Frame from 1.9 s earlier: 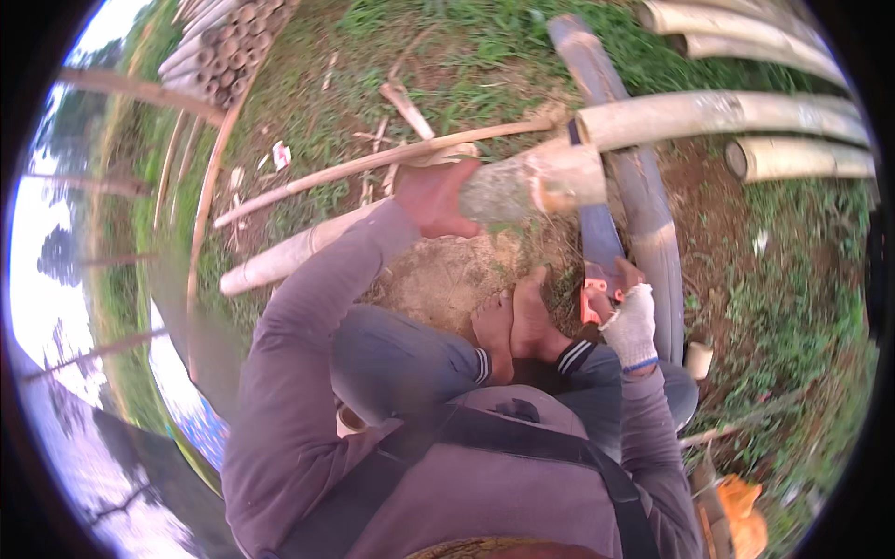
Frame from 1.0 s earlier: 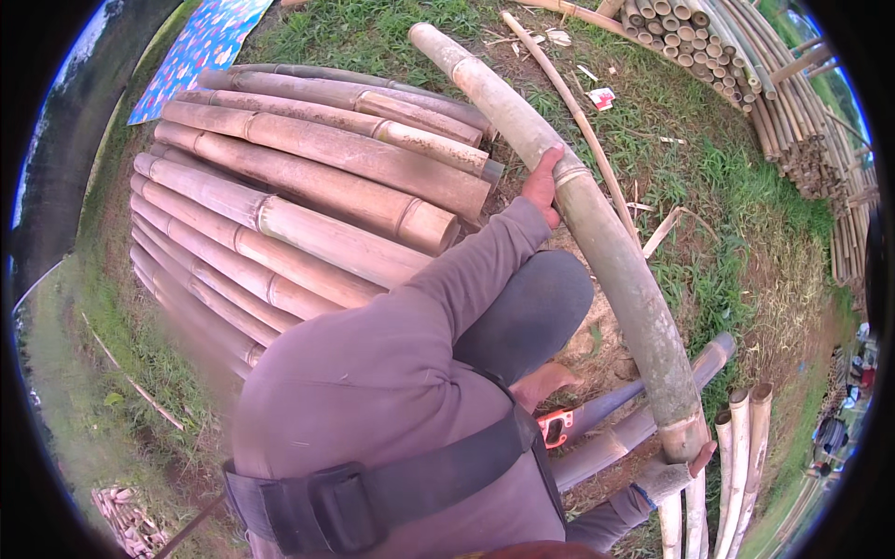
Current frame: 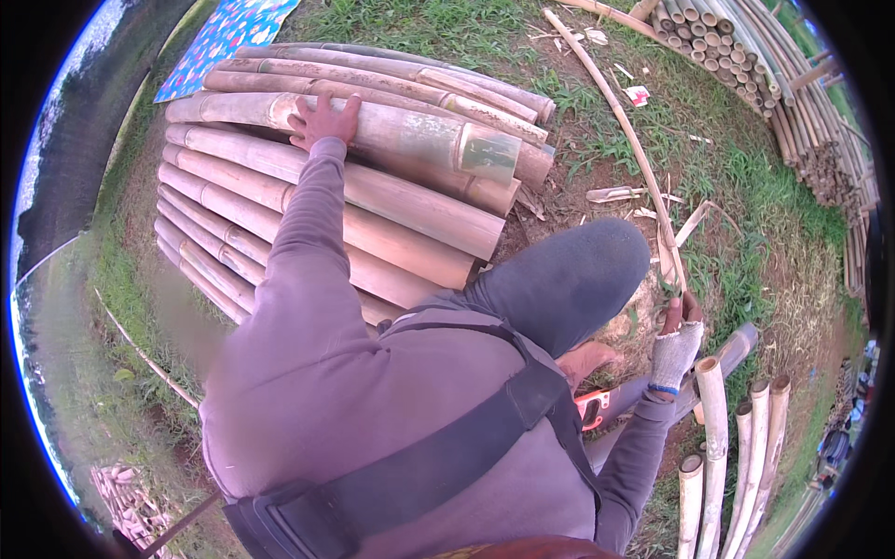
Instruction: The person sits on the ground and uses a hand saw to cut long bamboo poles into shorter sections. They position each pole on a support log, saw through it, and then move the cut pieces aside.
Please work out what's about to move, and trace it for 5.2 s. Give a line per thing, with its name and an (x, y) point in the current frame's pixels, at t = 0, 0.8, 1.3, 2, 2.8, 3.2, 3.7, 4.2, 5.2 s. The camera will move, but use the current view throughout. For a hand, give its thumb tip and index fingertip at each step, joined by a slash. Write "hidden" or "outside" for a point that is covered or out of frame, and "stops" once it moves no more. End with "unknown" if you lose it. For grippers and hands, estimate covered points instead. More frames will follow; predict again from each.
short thick bamboo section: (357, 124) (439, 123) (439, 123) (439, 123) (439, 123) hidden hidden hidden hidden
thin bamboo measuring stick: (636, 147) (636, 181) stops
left hand: (357, 98)/(327, 92) (660, 249)/(677, 228) (623, 268)/(639, 264) (642, 262)/(651, 248) (646, 259)/(655, 243) (640, 245)/(648, 234) (638, 236)/(647, 223) (637, 233)/(645, 223) (668, 317)/(690, 306)
right hand: (674, 302)/(681, 298) (583, 420)/(580, 422) (559, 414)/(558, 425) (563, 416)/(565, 420) (567, 412)/(568, 418) (566, 415)/(567, 418) (567, 413)/(568, 413) (567, 411)/(566, 415) (564, 468)/(572, 479)

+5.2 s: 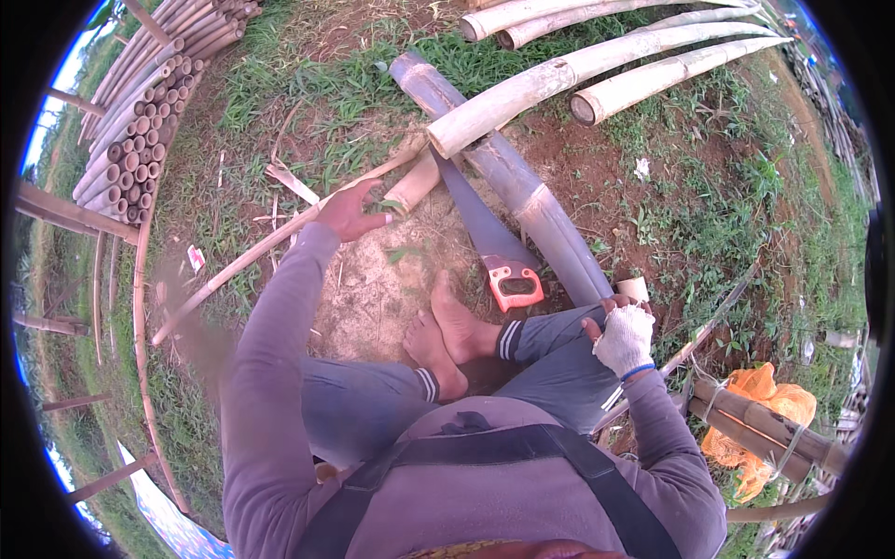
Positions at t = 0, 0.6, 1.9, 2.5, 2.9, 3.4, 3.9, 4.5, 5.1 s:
long greenish bamboo pole: (594, 63) (611, 52) (436, 125) (415, 153) (472, 136) (410, 147) (385, 178) stops
thin bamboo measuring stick: (282, 233) (282, 233) (282, 233) (282, 233) (282, 233) (282, 233) (287, 245) (286, 204) (262, 270)
left hand: (386, 222)/(375, 182) (492, 146)/(479, 99) (276, 303)/(261, 251) (353, 236)/(333, 180) (369, 236)/(358, 192) (260, 319)/(243, 279) (297, 238)/(284, 218) (269, 217)/(260, 208) (262, 291)/(257, 271)
right hand: (586, 322)/(603, 302) (580, 317)/(601, 309) (328, 217)/(335, 226) (447, 217)/(456, 224) (438, 132)/(439, 143) (303, 271)/(316, 277) (440, 330)/(442, 318) (409, 226)/(399, 190) (403, 200)/(382, 180)

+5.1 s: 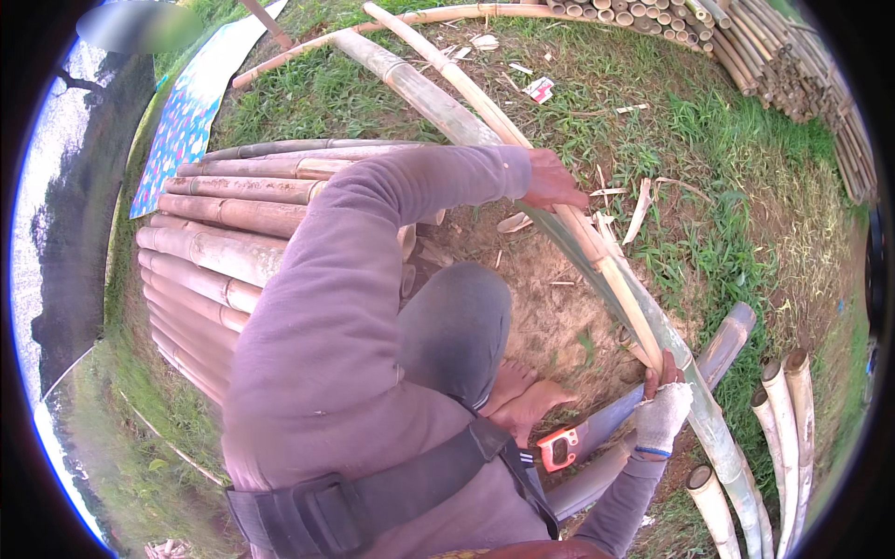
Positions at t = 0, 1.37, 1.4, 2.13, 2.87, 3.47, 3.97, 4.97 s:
long greenish bamboo pole: (668, 347) (668, 347) (668, 347) (680, 379) (694, 398) stops
thin bamboo measuring stick: (548, 179) (593, 199) (603, 207) (632, 280) (634, 301) (626, 292) (622, 288) (613, 273)
hand saw with orange handle: (596, 428) (596, 428) (596, 428) (596, 428) (586, 426) (581, 475) (602, 484) (644, 440)
left hand: (548, 210)/(570, 203) (541, 242)/(579, 212) (545, 251)/(585, 220) (559, 261)/(603, 241) (602, 314)/(644, 288) (610, 314)/(642, 287) stops
right hand: (651, 372)/(668, 349) (607, 288)/(623, 277) (606, 288)/(621, 277) (610, 297)/(618, 292) (537, 438)/(552, 435) (521, 505)/(537, 511) (544, 517)/(558, 516) (600, 472)/(613, 472)

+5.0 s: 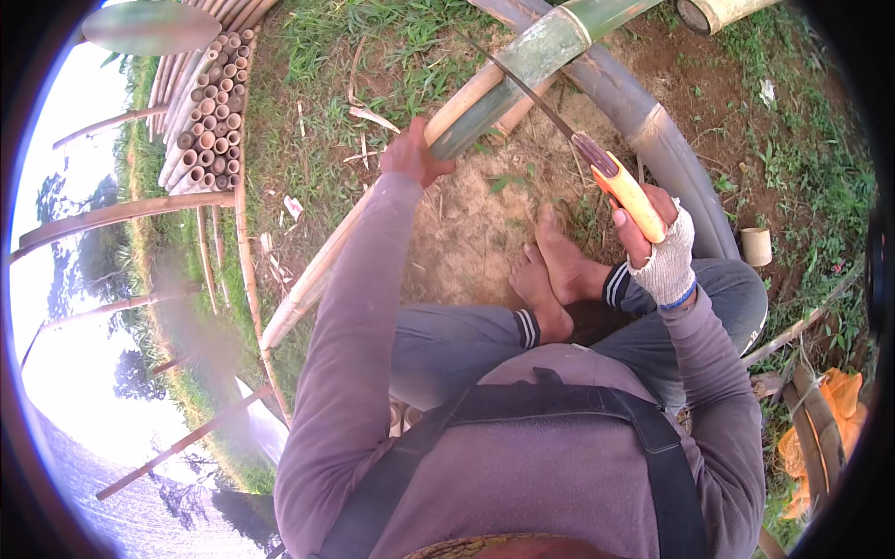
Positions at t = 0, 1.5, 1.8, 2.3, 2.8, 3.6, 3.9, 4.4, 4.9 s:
thin bamboo measuring stick: (369, 203) (347, 272) stops
hand saw with orange handle: (575, 138) (512, 106) (522, 118) (501, 86) (522, 105) (522, 118) (534, 131) (581, 181) (594, 196)
left hand: (451, 167)/(422, 127) (445, 177)/(417, 138) (441, 176)/(420, 142) (442, 173)/(420, 136) (441, 173)/(419, 138) (441, 173)/(418, 142) stops
right hand: (615, 211)/(622, 187) (575, 147)/(586, 109) (598, 167)/(609, 128) (577, 122)/(586, 91) (601, 148)/(607, 113) (604, 170)/(612, 137) (609, 180)/(616, 141) (643, 238)/(651, 191) (652, 260)/(662, 214)

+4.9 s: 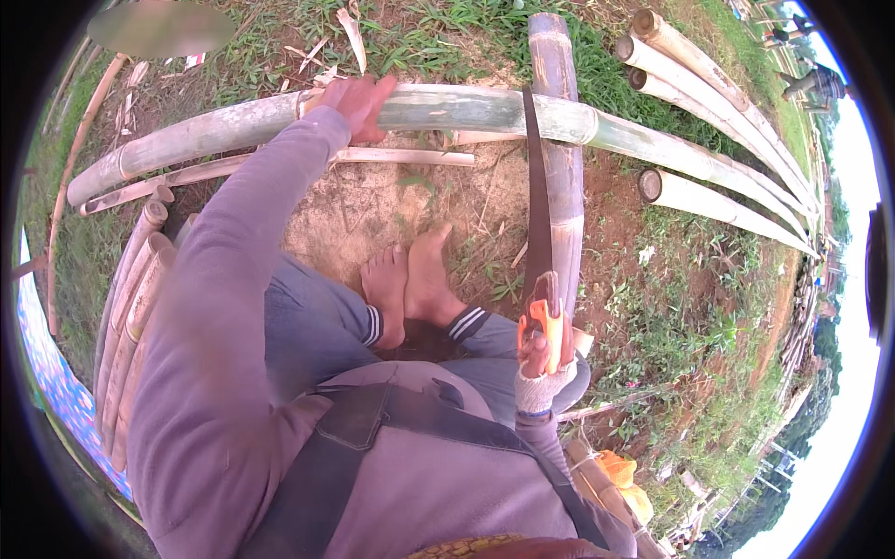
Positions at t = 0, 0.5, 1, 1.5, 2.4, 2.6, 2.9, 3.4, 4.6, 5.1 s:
long greenish bamboo pole: (566, 120) (570, 120) (578, 121) (578, 126) (567, 119) (588, 126) (567, 119) stops
hand saw with orange handle: (540, 254) (541, 216) (542, 107) (553, 119) (542, 231) (549, 93) (544, 245) (542, 224) (537, 259) (542, 213)
left hand: (379, 133)/(384, 93) (379, 126)/(386, 86) (385, 130)/(398, 79) (390, 130)/(394, 84) (388, 131)/(389, 88) (396, 130)/(401, 86) (385, 136)/(388, 93) stops
right hand: (547, 322)/(556, 293) (549, 287)/(558, 264) (541, 177)/(552, 170) (549, 181)/(559, 182) (548, 295)/(551, 287) (556, 152)/(560, 147) (538, 315)/(550, 304) (535, 303)/(546, 295) (532, 327)/(545, 318) (540, 289)/(545, 281)

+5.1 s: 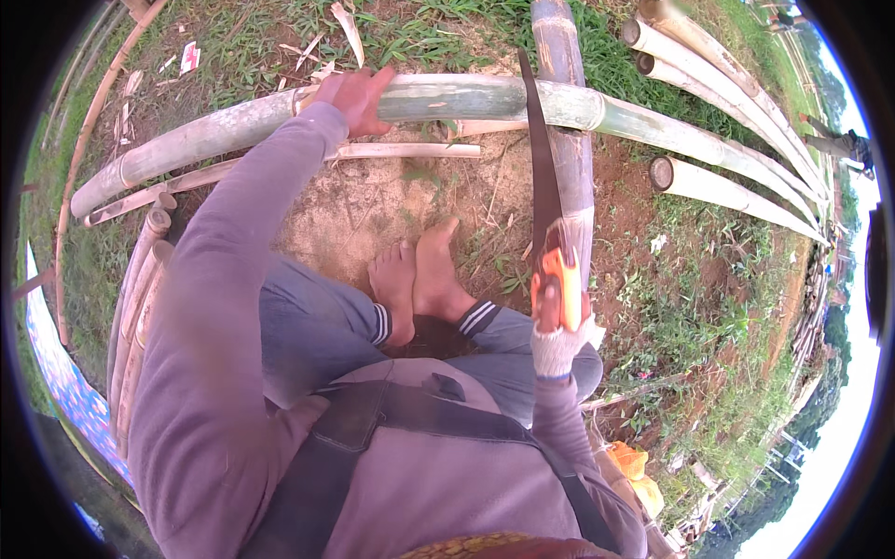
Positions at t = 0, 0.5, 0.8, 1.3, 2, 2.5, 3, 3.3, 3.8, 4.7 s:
hand saw with orange handle: (548, 207) (542, 127) (542, 161) (545, 234) (545, 118) (541, 191) (536, 76) (555, 175) (541, 106) (542, 164)
right hand: (549, 285)/(553, 277) (547, 214)/(555, 207) (552, 238)/(557, 229) (546, 299)/(552, 285) (549, 204)/(555, 197) (547, 253)/(553, 251) (566, 103)/(568, 97) (595, 257)/(599, 230) (581, 170)/(582, 156) (567, 234)/(580, 212)

